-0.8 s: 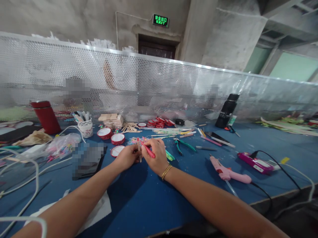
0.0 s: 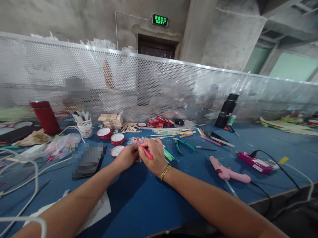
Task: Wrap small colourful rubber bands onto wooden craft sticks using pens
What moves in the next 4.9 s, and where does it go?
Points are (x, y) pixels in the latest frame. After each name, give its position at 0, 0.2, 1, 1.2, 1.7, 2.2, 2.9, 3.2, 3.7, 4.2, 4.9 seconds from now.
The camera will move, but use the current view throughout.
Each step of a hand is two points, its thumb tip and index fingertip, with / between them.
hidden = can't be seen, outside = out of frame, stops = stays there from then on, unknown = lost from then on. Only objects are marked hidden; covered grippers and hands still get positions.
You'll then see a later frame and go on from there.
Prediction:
pink pen: (146, 151) (146, 150) (146, 150) (146, 150) (146, 150) (146, 150) (150, 148) (148, 150) (153, 146) (153, 153) (153, 153)
right hand: (141, 148)/(142, 148) (143, 147)/(143, 147) (143, 147)/(143, 147) (143, 147)/(143, 147) (142, 147)/(143, 148) (142, 147)/(143, 148) (145, 145)/(145, 145) (143, 148)/(141, 145) (150, 144)/(149, 140) (149, 148)/(151, 147) (149, 149)/(151, 152)

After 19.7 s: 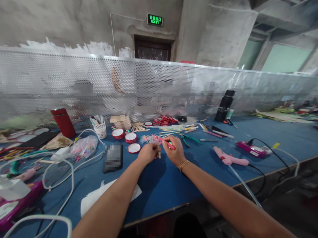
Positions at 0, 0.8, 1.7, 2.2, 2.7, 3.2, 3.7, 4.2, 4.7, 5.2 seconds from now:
right hand: (164, 141)/(163, 143) (164, 141)/(164, 142) (164, 142)/(163, 143) (166, 139)/(165, 140) (167, 138)/(165, 136) (165, 141)/(165, 140) (164, 141)/(164, 143) stops

